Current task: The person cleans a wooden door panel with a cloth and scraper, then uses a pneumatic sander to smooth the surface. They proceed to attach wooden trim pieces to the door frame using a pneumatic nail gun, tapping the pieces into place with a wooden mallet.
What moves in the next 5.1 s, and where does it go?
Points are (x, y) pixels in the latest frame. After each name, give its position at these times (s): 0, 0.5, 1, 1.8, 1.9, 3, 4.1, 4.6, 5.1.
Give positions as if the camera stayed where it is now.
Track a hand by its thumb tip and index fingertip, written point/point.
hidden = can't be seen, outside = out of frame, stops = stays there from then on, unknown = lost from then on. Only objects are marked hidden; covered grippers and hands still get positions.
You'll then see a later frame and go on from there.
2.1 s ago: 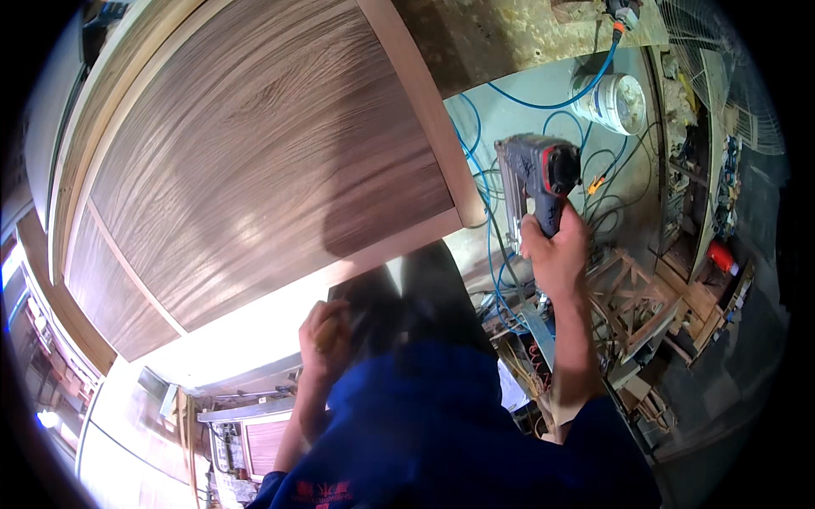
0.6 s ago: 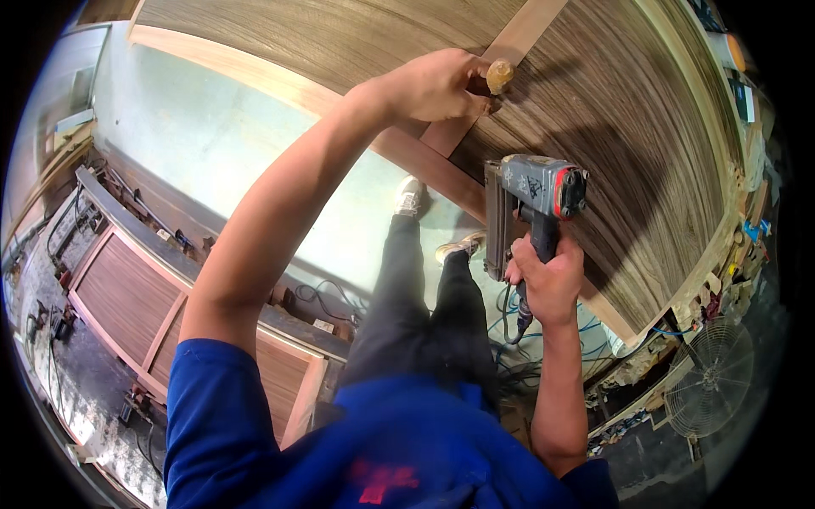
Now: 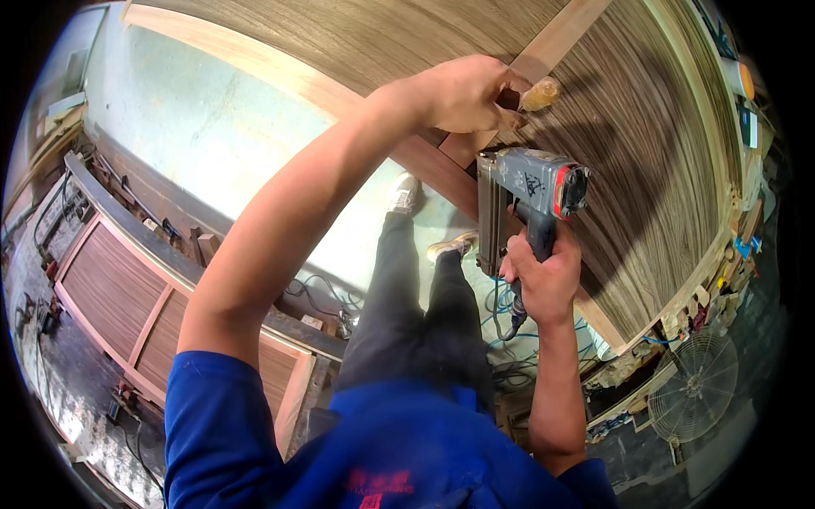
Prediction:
grey and red pneumatic nail gun: (532, 197) (574, 307) (599, 376) (606, 368) (606, 368) (606, 372) (528, 241) (529, 245) (543, 219)
wooden-handled scraper: (530, 97) (521, 92) (332, 12) (283, 1) (281, 1) (298, 0) (536, 117) (543, 120) (561, 73)
left hand: (515, 122)/(518, 106) (522, 127)/(532, 106) (371, 33)/(366, 27) (329, 19)/(314, 18) (328, 19)/(313, 17) (342, 22)/(326, 20) (514, 134)/(512, 110) (515, 134)/(512, 110) (528, 101)/(528, 79)
right hand: (512, 237)/(515, 231) (547, 339)/(550, 334) (586, 383)/(590, 383) (598, 378)/(605, 373) (598, 378)/(605, 373) (595, 385)/(598, 384) (496, 278)/(501, 257) (490, 282)/(500, 264) (505, 259)/(509, 261)

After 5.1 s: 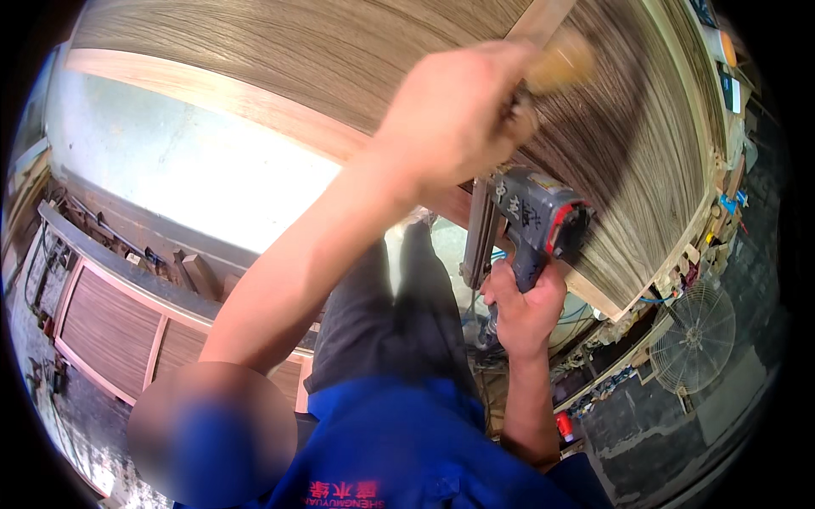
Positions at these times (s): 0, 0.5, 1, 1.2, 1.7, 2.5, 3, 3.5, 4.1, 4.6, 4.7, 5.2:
grey and red pneumatic nail gun: (532, 220) (541, 261) (580, 339) (586, 332) (598, 311) (601, 315) (600, 335) (663, 285) (708, 157) stops
wooden-handled scraper: (548, 71) (305, 163) (562, 270) (561, 285) (579, 250) (582, 259) (558, 275) (657, 107) (680, 98) (685, 98) stops
left hand: (512, 106)/(511, 80) (377, 159)/(376, 135) (550, 260)/(562, 255) (556, 269)/(569, 264) (566, 256)/(563, 252) (570, 262)/(560, 253) (562, 264)/(564, 258) (657, 102)/(663, 107) (673, 85)/(680, 85) stops
right hand: (497, 265)/(501, 266) (502, 300)/(506, 288) (551, 355)/(554, 347) (559, 348)/(563, 337) (571, 329)/(575, 314) (574, 331)/(580, 318) (575, 351)/(580, 342) (642, 303)/(643, 295) (694, 171)/(692, 169) (693, 165)/(690, 155) stops

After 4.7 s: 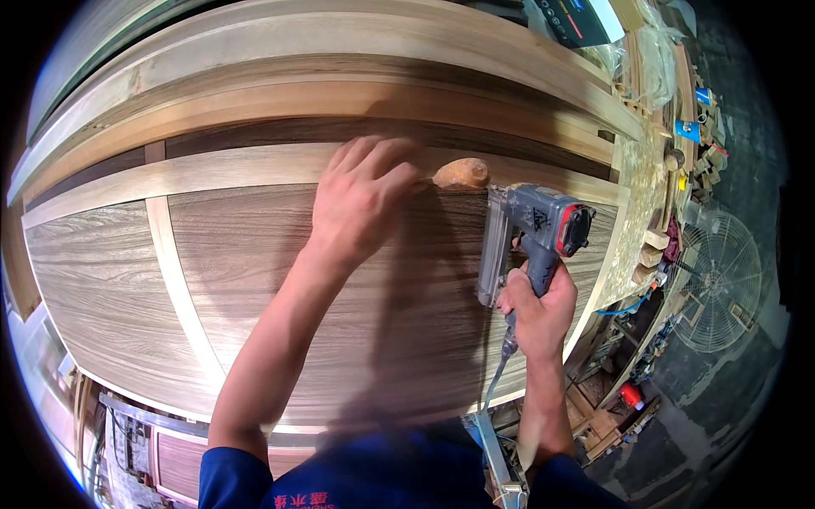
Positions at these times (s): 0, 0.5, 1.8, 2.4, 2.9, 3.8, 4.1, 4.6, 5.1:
grey and red pneumatic nail gun: (541, 230) (544, 233) (340, 349) (350, 360) stops
wooden-handled scraper: (453, 176) (455, 180) (261, 431) (226, 430) (230, 419) (100, 381) (97, 379) (99, 377) (141, 385)
left hand: (415, 184)/(411, 173) (413, 184)/(408, 176) (259, 445)/(258, 434) (163, 387)/(172, 383) (158, 375)/(167, 372) (93, 353)/(102, 347) (96, 353)/(105, 358) (99, 357)/(105, 352) (97, 319)/(80, 297)
right hand: (512, 274)/(516, 247) (516, 273)/(520, 251) (349, 383)/(334, 374) (219, 422)/(216, 420) (222, 413)/(218, 409) (96, 379)/(97, 372) (92, 377)/(97, 373) (99, 382)/(102, 380) (142, 392)/(135, 390)

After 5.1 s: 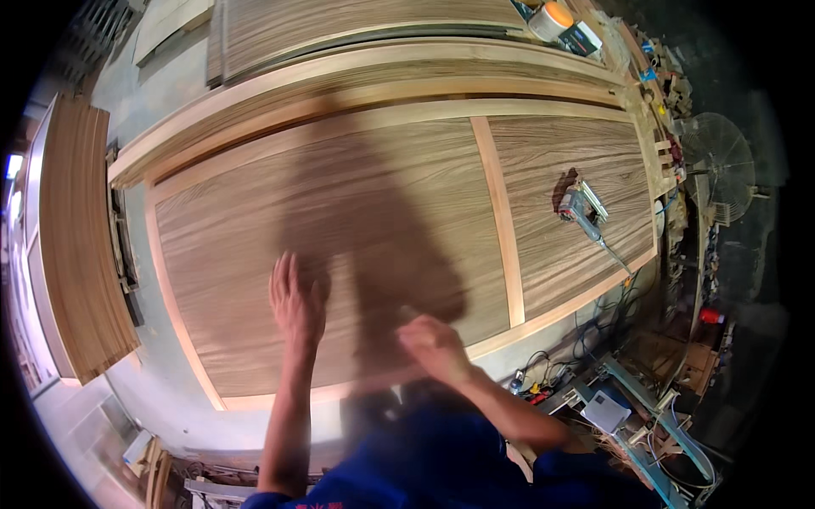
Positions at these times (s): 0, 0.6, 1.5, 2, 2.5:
wooden-handled scraper: (414, 321) (491, 105) (526, 81) (601, 299) (512, 392)
right hand: (406, 337)/(403, 332) (480, 111)/(479, 108) (505, 87)/(502, 83) (584, 288)/(586, 283) (503, 382)/(505, 378)

